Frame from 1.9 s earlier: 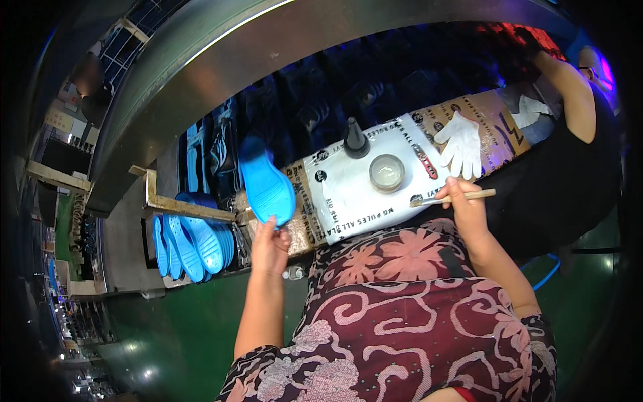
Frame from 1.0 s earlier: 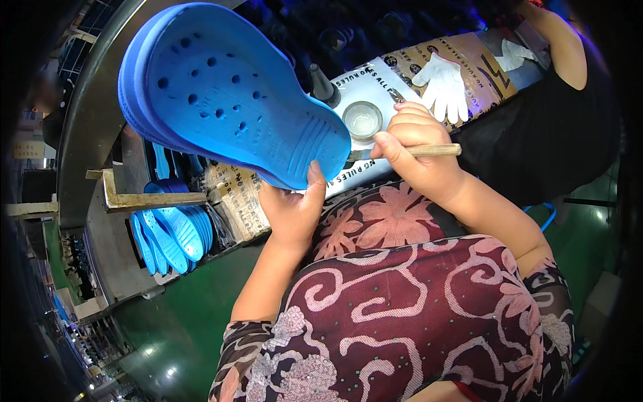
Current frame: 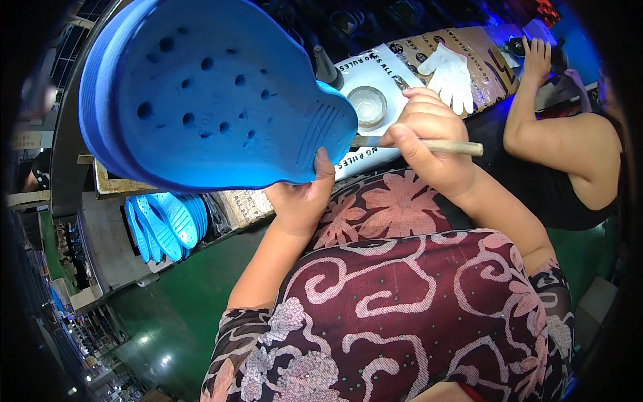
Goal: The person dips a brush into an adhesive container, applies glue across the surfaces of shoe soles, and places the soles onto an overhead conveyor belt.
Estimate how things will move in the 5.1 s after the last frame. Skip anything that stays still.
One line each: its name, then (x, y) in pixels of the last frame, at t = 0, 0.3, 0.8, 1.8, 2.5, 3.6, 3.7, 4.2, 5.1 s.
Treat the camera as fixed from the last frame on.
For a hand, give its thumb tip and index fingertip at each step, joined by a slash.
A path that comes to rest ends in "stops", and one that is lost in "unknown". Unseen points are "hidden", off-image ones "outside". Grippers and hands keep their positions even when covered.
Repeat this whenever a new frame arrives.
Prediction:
wooden-handled glue brush: (417, 145) (417, 145) (414, 143) (468, 137) (477, 140) (217, 173) (210, 184) (210, 196) (295, 148)
blue shoe sole: (221, 106) (213, 119) (204, 110) (294, 53) hidden hidden hidden hidden hidden
blue shoe sole: (177, 217) (177, 217) (177, 217) (177, 217) (177, 217) (177, 217) (177, 217) (181, 205) (251, 167)
stack of blue shoe soles: (160, 228) (160, 228) (160, 228) (160, 228) (160, 228) (160, 228) (160, 228) (160, 229) (220, 199)
stack of blue shoe soles: (185, 218) (185, 218) (185, 218) (185, 218) (185, 218) (185, 218) (185, 218) (183, 206) (261, 166)
left hand: (324, 149)/(303, 130) (325, 146)/(312, 128) (322, 144)/(305, 128) (321, 169)/(301, 100) outside (159, 234)/(157, 237) (161, 222)/(158, 226) (170, 223)/(172, 220) (230, 196)/(219, 192)
right hand: (386, 136)/(396, 143) (387, 139)/(395, 143) (387, 131)/(394, 142) (439, 116)/(443, 129) (463, 122)/(459, 135) (213, 179)/(211, 171) (208, 195)/(207, 183) (200, 213)/(215, 196) (296, 166)/(306, 147)

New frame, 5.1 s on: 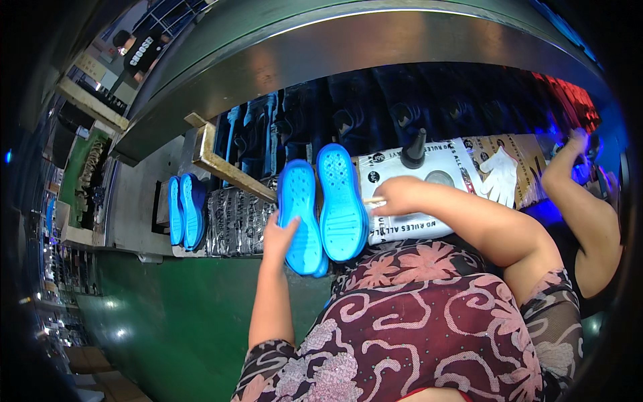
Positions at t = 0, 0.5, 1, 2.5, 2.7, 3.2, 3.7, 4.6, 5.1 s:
wooden-handled glue brush: (376, 201) (481, 187) (456, 184) (462, 212) (465, 209) (458, 215) (458, 218) (481, 209) (507, 197)
blue shoe sole: (341, 202) (329, 200) (327, 209) (341, 130) (341, 128) (346, 129) (328, 141) (291, 173) (493, 142)
stack of blue shoe soles: (300, 218) (356, 202) stops
left hand: (297, 220)/(284, 213) (326, 220)/(310, 206) (324, 227)/(322, 215) (398, 200)/(388, 178) (399, 201)/(389, 179) (401, 203)/(395, 185) (399, 206)/(389, 182) (394, 202)/(389, 182) (530, 161)/(509, 135)
right hand: (374, 215)/(382, 203) (499, 164)/(472, 176) (446, 179)/(448, 185) (450, 204)/(452, 207) (451, 200)/(452, 203) (445, 208)/(446, 210) (441, 210)/(445, 215) (466, 197)/(466, 208) (496, 196)/(492, 208)

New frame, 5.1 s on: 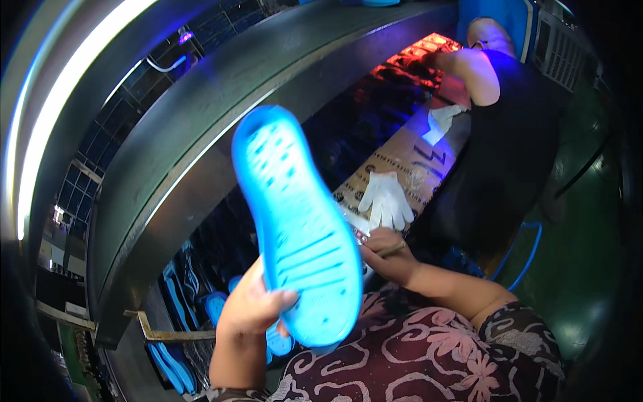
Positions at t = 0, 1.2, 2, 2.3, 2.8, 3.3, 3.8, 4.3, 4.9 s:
wooden-handled glue brush: (370, 239) (356, 264) (340, 265) (324, 297) (324, 299) (328, 300) (331, 297) (336, 293) (401, 249)
blue shoe sole: hidden (241, 333) (228, 321) (224, 286) (225, 284) (224, 292) (217, 312) (207, 298) (320, 170)
left hand: (291, 263)/(297, 222) (240, 353)/(230, 352) (260, 334)/(250, 325) (278, 320)/(258, 308) (280, 320)/(262, 309) (284, 321)/(276, 315) (283, 321)/(278, 311) (280, 317)/(269, 312) (303, 226)/(306, 183)
right hand: (355, 250)/(362, 258) (342, 263)/(344, 272) (326, 254)/(330, 269) (303, 299)/(313, 300) (305, 301)/(314, 300) (311, 305)/(319, 302) (309, 302)/(320, 303) (315, 293)/(325, 295) (369, 252)/(372, 262)

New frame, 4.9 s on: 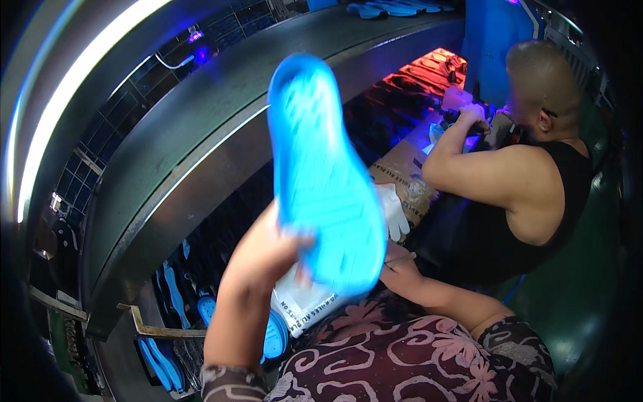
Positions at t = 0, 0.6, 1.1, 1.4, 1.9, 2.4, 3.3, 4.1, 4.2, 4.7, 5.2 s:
wooden-handled glue brush: (396, 260) (384, 264) (367, 269) (358, 270) (329, 296) (333, 295) (329, 302) (326, 300) (329, 298) (333, 293) (327, 303)
blue shoe sole: (323, 179) (355, 12) hidden hidden hidden hidden hidden hidden hidden hidden hidden
blue shoe sole: (271, 335) (271, 335) (249, 318) (239, 328) (218, 308) (219, 303) (217, 322) (214, 339) (213, 330) (214, 320) (214, 349)
left hand: (306, 231)/(310, 191) (279, 280)/(271, 264) (253, 334)/(242, 333) (252, 338)/(257, 327) (278, 315)/(258, 302) (279, 313)/(259, 300) (283, 318)/(270, 305) (282, 316)/(266, 304) (280, 315)/(264, 304) (278, 313)/(260, 303) (280, 314)/(277, 306)
right hand: (364, 261)/(367, 271) (375, 253)/(373, 266) (354, 262)/(355, 275) (344, 261)/(348, 276) (308, 295)/(318, 300) (312, 297)/(320, 298) (309, 303)/(320, 303) (308, 299)/(318, 301) (311, 298)/(321, 298) (312, 296)/(322, 295) (308, 307)/(317, 303)

